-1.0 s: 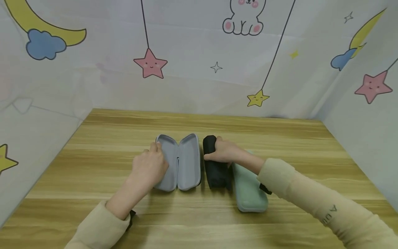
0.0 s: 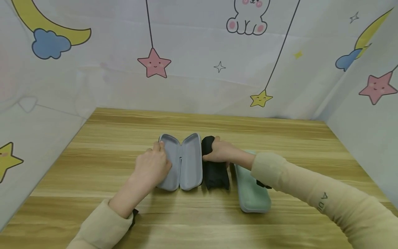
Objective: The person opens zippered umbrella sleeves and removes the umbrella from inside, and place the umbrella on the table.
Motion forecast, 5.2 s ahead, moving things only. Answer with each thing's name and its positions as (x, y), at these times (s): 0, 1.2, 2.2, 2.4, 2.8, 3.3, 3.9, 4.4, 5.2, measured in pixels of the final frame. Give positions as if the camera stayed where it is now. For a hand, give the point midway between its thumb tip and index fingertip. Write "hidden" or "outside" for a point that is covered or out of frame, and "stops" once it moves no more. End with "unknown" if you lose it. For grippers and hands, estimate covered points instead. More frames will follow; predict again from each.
left hand: (162, 150) (166, 149) (194, 152) (201, 154) (212, 158) (225, 168) (240, 178) (255, 193) (255, 195)
right hand: (207, 146) (212, 151) (226, 149) (228, 149) stops

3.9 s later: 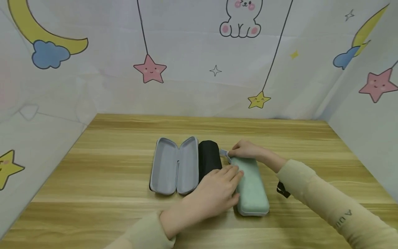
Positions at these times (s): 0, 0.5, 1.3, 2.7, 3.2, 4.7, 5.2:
left hand: (237, 181) (252, 196) stops
right hand: (227, 157) (228, 157) (228, 155) (234, 151) (234, 151) (244, 152) (245, 151)

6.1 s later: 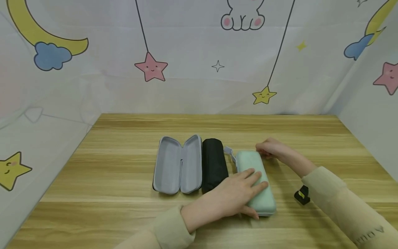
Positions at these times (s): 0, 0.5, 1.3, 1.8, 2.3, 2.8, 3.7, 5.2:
left hand: (258, 198) (259, 198) (252, 193) stops
right hand: (256, 151) (250, 152) (254, 154) (256, 155) (258, 158) (260, 161) (261, 164) (261, 168)

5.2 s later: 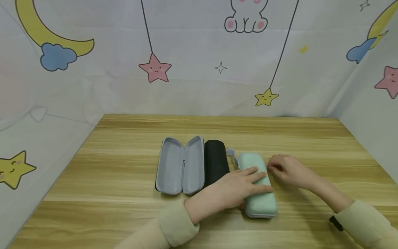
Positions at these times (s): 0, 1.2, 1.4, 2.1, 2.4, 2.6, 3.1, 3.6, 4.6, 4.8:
right hand: (264, 169) (265, 174) (265, 174) (265, 177) (266, 179) (266, 180) (267, 183) (268, 185) (270, 189) (270, 191)

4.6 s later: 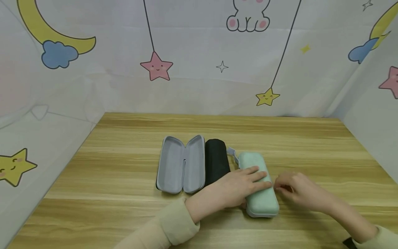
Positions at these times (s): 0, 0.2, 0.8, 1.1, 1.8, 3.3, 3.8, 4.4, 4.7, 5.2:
right hand: (270, 189) (270, 190) (270, 195) (271, 197) (271, 200) (274, 205) (275, 207) (279, 210) stops

